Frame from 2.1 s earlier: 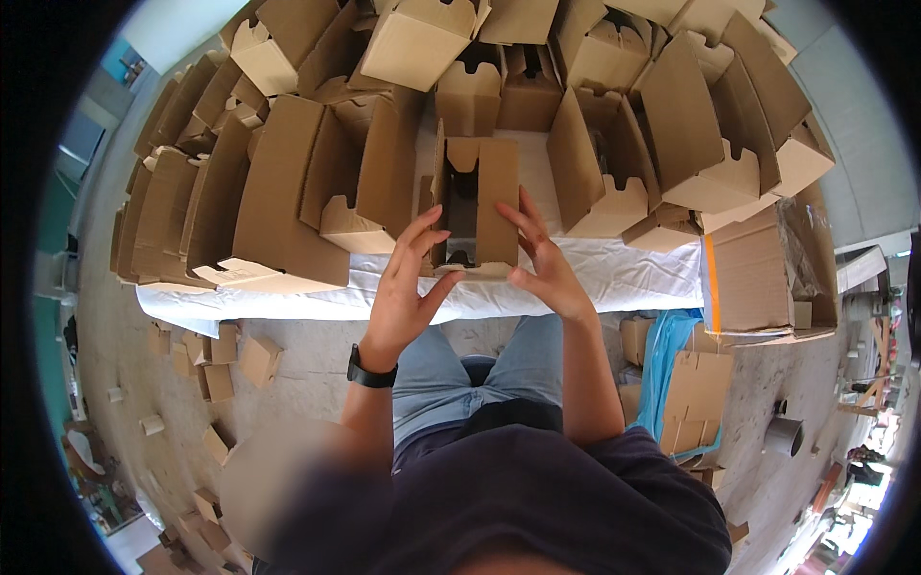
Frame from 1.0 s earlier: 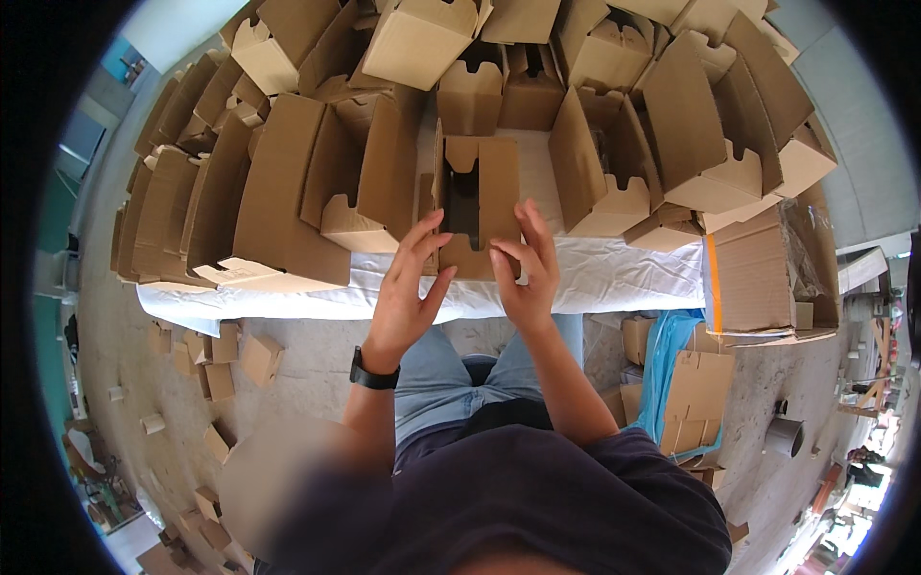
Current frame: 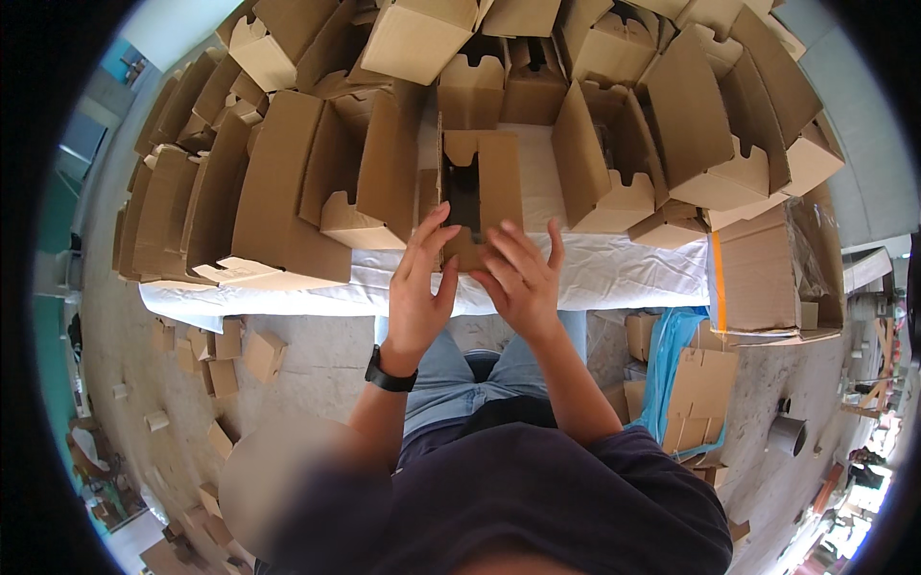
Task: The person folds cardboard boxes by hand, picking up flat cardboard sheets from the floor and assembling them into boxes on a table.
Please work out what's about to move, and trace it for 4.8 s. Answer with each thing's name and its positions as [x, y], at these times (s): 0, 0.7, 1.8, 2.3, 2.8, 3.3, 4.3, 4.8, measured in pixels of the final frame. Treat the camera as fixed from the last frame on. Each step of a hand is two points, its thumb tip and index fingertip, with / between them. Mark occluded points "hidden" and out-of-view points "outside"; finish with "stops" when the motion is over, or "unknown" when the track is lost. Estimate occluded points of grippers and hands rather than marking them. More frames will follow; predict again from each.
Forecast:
small folded cardboard box: [479, 198] [480, 196] [475, 200] [486, 212] [500, 213] [503, 204] [499, 189] [501, 193]
left hand: [451, 259]/[453, 227] [450, 267]/[463, 232] [495, 276]/[463, 224] [462, 277]/[443, 237] [463, 284]/[433, 233] [457, 281]/[440, 235] [455, 256]/[438, 204] [458, 245]/[440, 213]
right hand: [473, 273]/[484, 249] [468, 281]/[467, 259] [523, 241]/[516, 218] [522, 252]/[510, 229] [536, 245]/[543, 211] [521, 255]/[548, 205] [525, 256]/[508, 225] [525, 262]/[521, 227]

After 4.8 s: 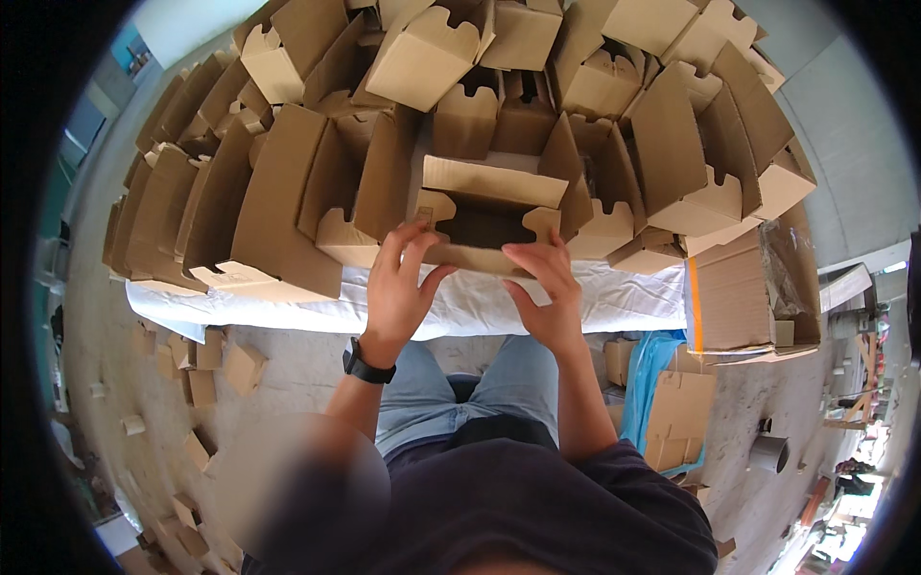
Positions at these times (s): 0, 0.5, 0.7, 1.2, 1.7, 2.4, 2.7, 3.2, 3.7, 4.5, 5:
small folded cardboard box: [489, 218] [490, 229] [493, 228] [494, 210] [500, 195] [497, 201] [495, 194] [493, 199] [457, 224] [541, 338] [579, 388]
left hand: [446, 266]/[431, 235] [448, 278]/[444, 260] [445, 278]/[449, 254] [434, 246]/[431, 218] [460, 265]/[444, 216] [464, 247]/[472, 207] [460, 251]/[447, 193] [455, 263]/[445, 206] [415, 337]/[386, 266] [496, 362]/[500, 322] [532, 378]/[539, 352]
right hand: [510, 284]/[507, 251] [561, 270]/[539, 243] [561, 278]/[528, 250] [547, 275]/[527, 243] [483, 277]/[495, 260] [483, 263]/[494, 215] [481, 265]/[489, 215] [485, 269]/[489, 243] [474, 342]/[483, 338] [562, 486]/[620, 469] [587, 434]/[598, 410]

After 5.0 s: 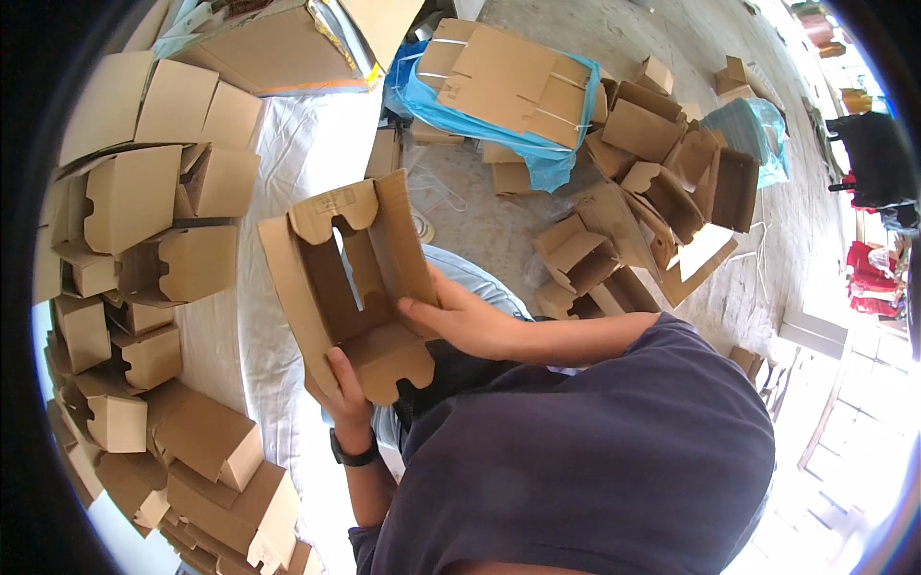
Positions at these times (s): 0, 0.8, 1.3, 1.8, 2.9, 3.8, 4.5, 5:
small folded cardboard box: [353, 287] [469, 210] [449, 198] [445, 203] hidden hidden hidden hidden
left hand: [330, 348]/[317, 320] [339, 337]/[331, 318] [337, 354]/[331, 338] [334, 355]/[328, 340] [311, 368]/[304, 350] [309, 390]/[292, 383] [314, 423]/[298, 420] [297, 465]/[298, 523]
right hand: [397, 303]/[391, 260] [491, 211]/[493, 214] [464, 209]/[460, 211] [455, 216]/[454, 218] [404, 184]/[399, 187] [211, 326]/[187, 332] [236, 351]/[217, 351] [232, 346]/[217, 345]

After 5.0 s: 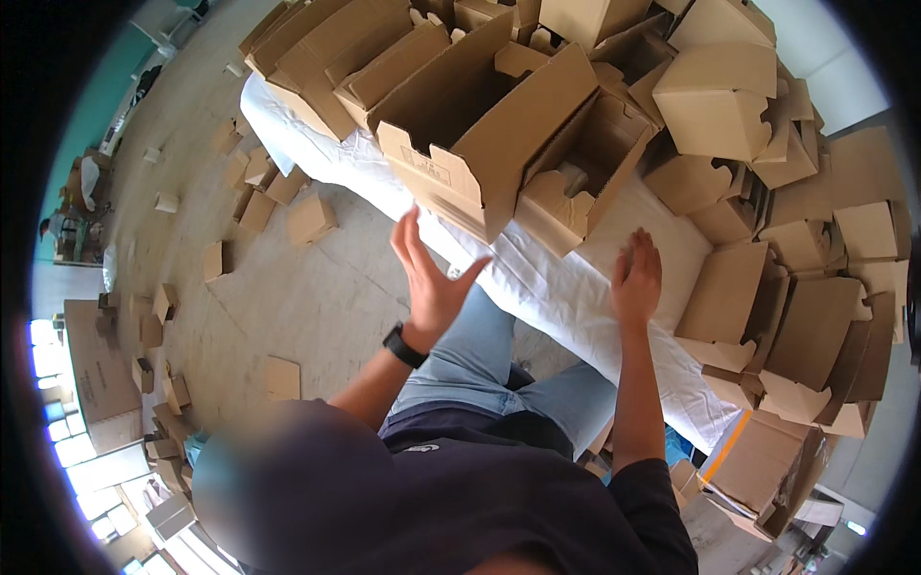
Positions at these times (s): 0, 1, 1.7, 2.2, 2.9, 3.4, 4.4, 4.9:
open cardboard box with notched flaps: [715, 98] [715, 98] [705, 45] [673, 30] [667, 39] stops
flat cardboard box blank: [650, 514] [650, 514] [650, 514] [650, 514] [650, 514] [650, 514] [633, 511] [626, 565]
left hand: [487, 260]/[418, 209] [483, 225]/[395, 166] [483, 221]/[398, 160] [480, 217]/[396, 159] [602, 316]/[621, 277] [599, 328]/[628, 294] [603, 313]/[628, 277] [608, 324]/[632, 289]
right hand: [623, 253]/[633, 235] [677, 181]/[717, 163] [696, 76]/[703, 66] [654, 79]/[655, 32] [669, 438]/[678, 436] [579, 483]/[581, 488] [590, 485]/[588, 481] [565, 568]/[565, 568]

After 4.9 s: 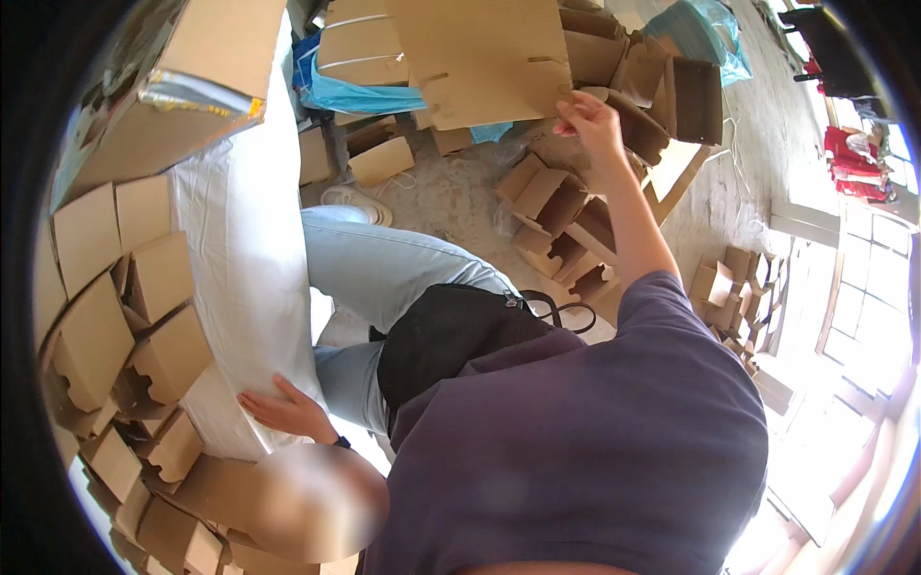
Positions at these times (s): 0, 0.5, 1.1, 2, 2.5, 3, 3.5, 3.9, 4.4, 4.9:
flat cardboard box blank: [482, 55] [541, 3] [224, 394] [221, 512] [223, 530] [245, 565] [239, 544] [240, 546] [235, 543] [227, 541]
left hand: [272, 375]/[240, 389] [278, 370]/[244, 382] [278, 439]/[250, 446] [264, 485]/[253, 526] [248, 489]/[236, 523] [247, 510]/[232, 491] [239, 500]/[225, 477] [237, 501]/[221, 479] [231, 478]/[210, 487] [223, 484]/[196, 513]
right hand: [559, 104]/[563, 94] [612, 86]/[609, 81] [335, 209]/[324, 205] [207, 366]/[154, 350] [199, 393]/[181, 398] [319, 476]/[284, 481] [274, 489]/[225, 467] [266, 492]/[229, 475] [250, 487]/[227, 486] [234, 472]/[234, 463]

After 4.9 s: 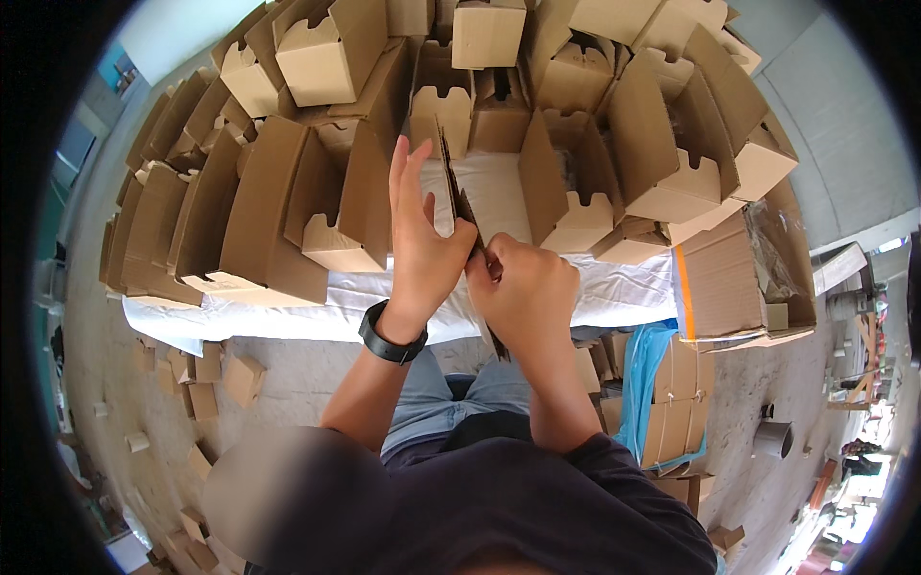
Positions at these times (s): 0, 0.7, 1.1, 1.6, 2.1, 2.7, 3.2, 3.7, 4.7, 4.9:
flat cardboard box blank: [468, 237] [476, 239] [461, 211] [462, 206] [463, 233] [463, 233] [436, 238] [465, 243] [467, 246] [450, 261]
left hand: [455, 224]/[431, 146] [427, 223]/[413, 136] [355, 223]/[359, 150] [346, 197]/[362, 149] [360, 253]/[367, 205] [413, 310]/[396, 260] [409, 320]/[378, 270] [406, 320]/[443, 292] [438, 350]/[421, 280] [400, 333]/[375, 270]
right hand: [479, 259]/[494, 270] [525, 236]/[533, 240] [571, 228]/[575, 221] [569, 216]/[571, 204] [560, 261]/[566, 240] [526, 306]/[537, 274] [499, 319]/[517, 272] [547, 274]/[551, 243] [522, 317]/[511, 308] [505, 338]/[484, 335]

